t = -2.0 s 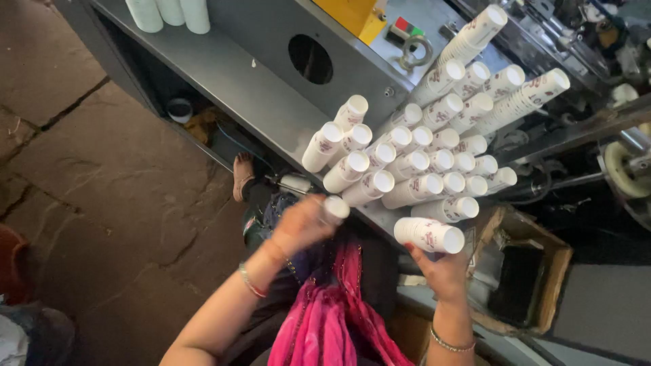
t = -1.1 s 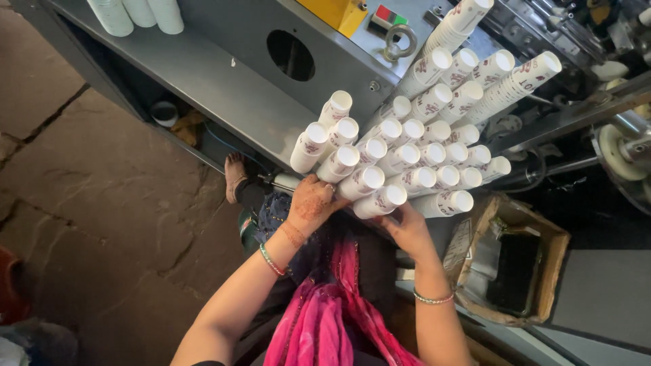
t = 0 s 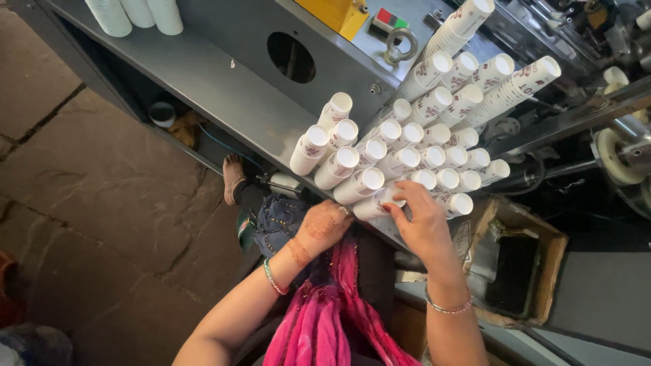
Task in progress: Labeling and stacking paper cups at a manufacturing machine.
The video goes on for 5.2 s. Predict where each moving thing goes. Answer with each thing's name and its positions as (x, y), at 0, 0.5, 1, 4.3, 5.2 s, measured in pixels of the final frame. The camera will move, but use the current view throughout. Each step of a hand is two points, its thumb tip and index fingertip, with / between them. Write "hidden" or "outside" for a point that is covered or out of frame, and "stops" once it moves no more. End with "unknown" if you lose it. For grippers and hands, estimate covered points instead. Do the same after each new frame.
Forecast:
stack of printed paper cups: (109, 15) (109, 15) (109, 15) (234, 49) (426, 230)
left hand: (351, 221)/(345, 219) (347, 229)/(340, 229) (344, 231)/(340, 230) (248, 102)/(236, 79) (381, 240)/(376, 237)
right hand: (387, 207)/(397, 197) (499, 138)/(505, 121) (560, 53)/(578, 45) (401, 229)/(405, 228) (395, 236)/(411, 224)

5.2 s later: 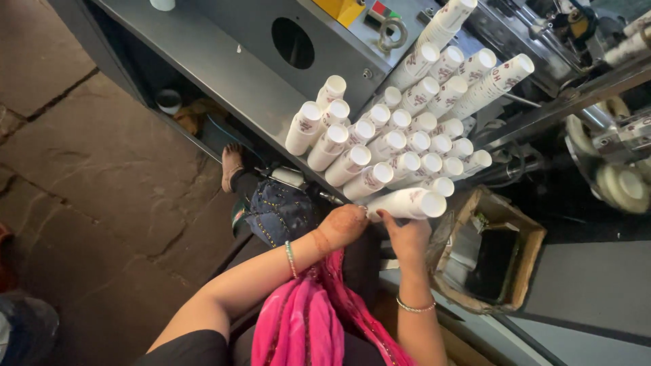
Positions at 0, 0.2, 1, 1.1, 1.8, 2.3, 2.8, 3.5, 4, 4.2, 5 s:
stack of printed paper cups: (407, 203) (400, 194) (408, 191) (410, 190) (426, 218) (381, 198) (381, 198) (401, 192) (422, 167) stops
stack of printed paper cups: hidden hidden hidden hidden (419, 191) (419, 191) (417, 187) (415, 222) (386, 195) stops
left hand: (367, 220)/(363, 217) (361, 214)/(359, 214) (383, 206)/(377, 216) (383, 204)/(378, 215) (389, 218)/(387, 216) (348, 225)/(347, 224) (351, 227)/(351, 225) (377, 213)/(379, 214) (357, 208)/(351, 209) (360, 208)/(358, 209) (380, 206)/(372, 218)
right hand: (379, 212)/(395, 203) (374, 207)/(393, 197) (393, 204)/(409, 191) (392, 203)/(410, 191) (405, 229)/(421, 213) (385, 214)/(398, 203) (420, 190)/(432, 181) (436, 234)/(436, 219) (402, 203)/(406, 191) (403, 204)/(409, 191) (410, 200)/(420, 192)

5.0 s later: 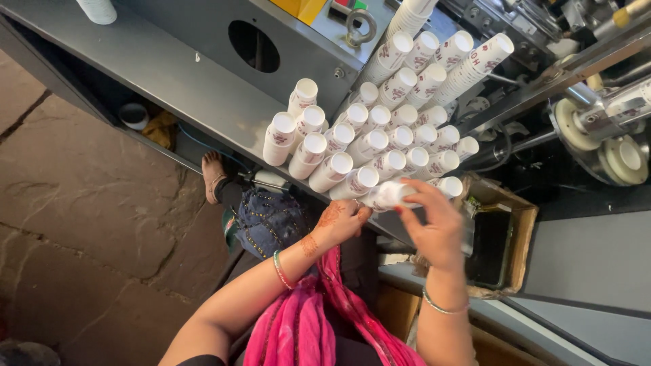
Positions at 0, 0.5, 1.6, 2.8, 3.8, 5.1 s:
stack of printed paper cups: (378, 199) (371, 204) (366, 212) (396, 245) (399, 252) (416, 259)
short stack of paper cups: hidden (402, 205) (411, 221) stops
left hand: (369, 209)/(363, 221) (353, 218)/(349, 222) (364, 224)/(359, 201) (379, 266)/(365, 226) (382, 273)/(374, 233) (375, 274)/(379, 236)
right hand: (399, 206)/(408, 197) (411, 208)/(417, 199) (355, 220)/(374, 199) (413, 261)/(416, 227) (399, 272)/(408, 230) (419, 277)/(434, 231)

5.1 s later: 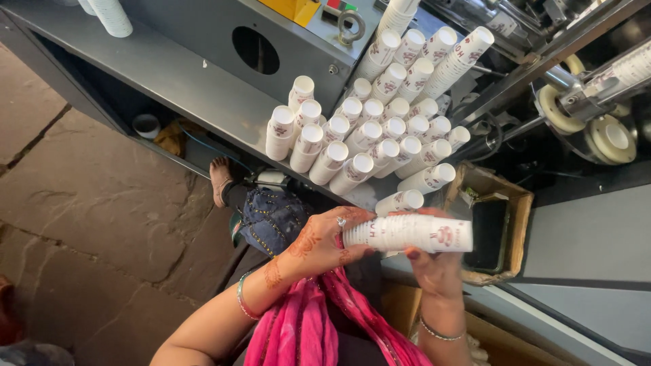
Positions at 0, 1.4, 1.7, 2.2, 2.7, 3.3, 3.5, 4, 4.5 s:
stack of printed paper cups: (407, 234) (398, 217) (367, 193) (366, 191) stops
short stack of paper cups: (400, 202) (400, 202) (400, 202) (400, 202) (397, 203) (382, 202) stops
left hand: (368, 251)/(371, 216) (365, 225)/(364, 204) (340, 222)/(340, 211) (339, 214)/(343, 209) (335, 210)/(335, 208) (347, 213)/(344, 215) (333, 212)/(332, 212) (284, 218)/(287, 212) (288, 205)/(292, 203)
right hand: (410, 251)/(425, 211) (375, 224)/(394, 200) (355, 207)/(372, 194) (367, 213)/(376, 200) (406, 209)/(418, 200) (392, 207)/(405, 200) (522, 172)/(523, 160) unknown

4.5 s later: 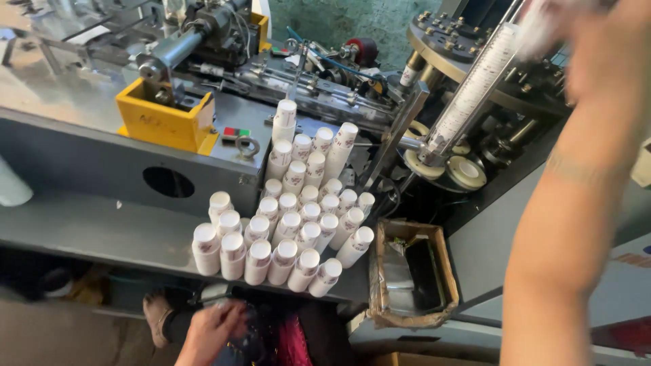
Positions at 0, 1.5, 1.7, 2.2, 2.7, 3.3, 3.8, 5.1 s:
long stack of paper cups: (544, 25) (404, 275) (437, 271) (343, 181) (263, 93) (383, 310) (374, 247) (358, 266)
short stack of paper cups: hidden (321, 312) (332, 305) (272, 292) (244, 300) hidden hidden hidden
left hand: (238, 309)/(242, 306) (335, 325)/(328, 305) (330, 321)/(328, 305) (275, 303)/(276, 290) (244, 310)/(250, 299) (317, 300)/(349, 318) (320, 285)/(324, 289) (323, 293)/(323, 292)
right hand: (529, 53)/(575, 16) (346, 319)/(348, 281) (370, 308)/(373, 265) (285, 209)/(290, 180) (232, 146)/(235, 127) (324, 324)/(319, 301) (335, 275)/(340, 251) (330, 292)/(339, 277)

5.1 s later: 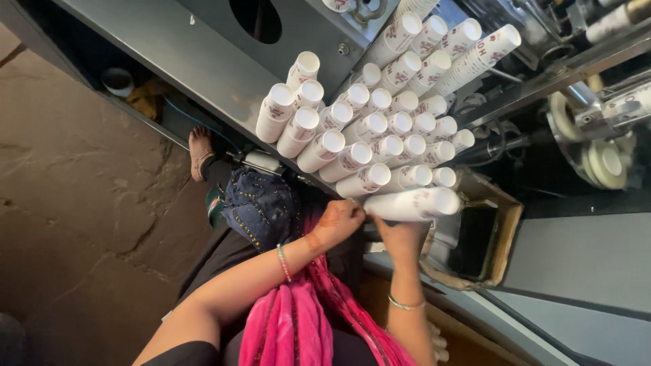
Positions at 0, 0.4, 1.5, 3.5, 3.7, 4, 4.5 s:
long stack of paper cups: (412, 204) (402, 190) (479, 220) hidden hidden hidden hidden
long stack of paper cups: hidden hidden hidden hidden hidden (388, 196) (387, 252)
left hand: (362, 211)/(362, 211) (366, 205)/(360, 212) (380, 221)/(362, 222) (253, 213)/(257, 212) (263, 205)/(266, 208) (276, 171)/(304, 169) (336, 214)/(349, 226)
right hand: (371, 215)/(386, 205) (364, 214)/(381, 199) (445, 231)/(479, 204) unknown

